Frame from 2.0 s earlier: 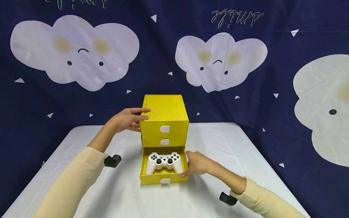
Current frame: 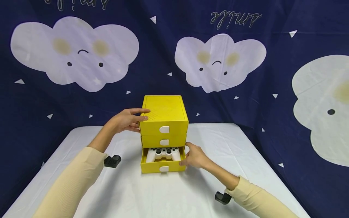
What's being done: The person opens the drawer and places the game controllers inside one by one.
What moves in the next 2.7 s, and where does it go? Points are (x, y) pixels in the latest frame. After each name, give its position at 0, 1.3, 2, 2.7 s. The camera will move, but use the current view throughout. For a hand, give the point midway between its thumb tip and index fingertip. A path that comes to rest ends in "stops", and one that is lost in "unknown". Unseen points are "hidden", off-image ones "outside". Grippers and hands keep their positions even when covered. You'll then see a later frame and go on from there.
yellow drawer with white handle: (164, 162) (164, 154) stops
right hand: (183, 154) (181, 147) stops

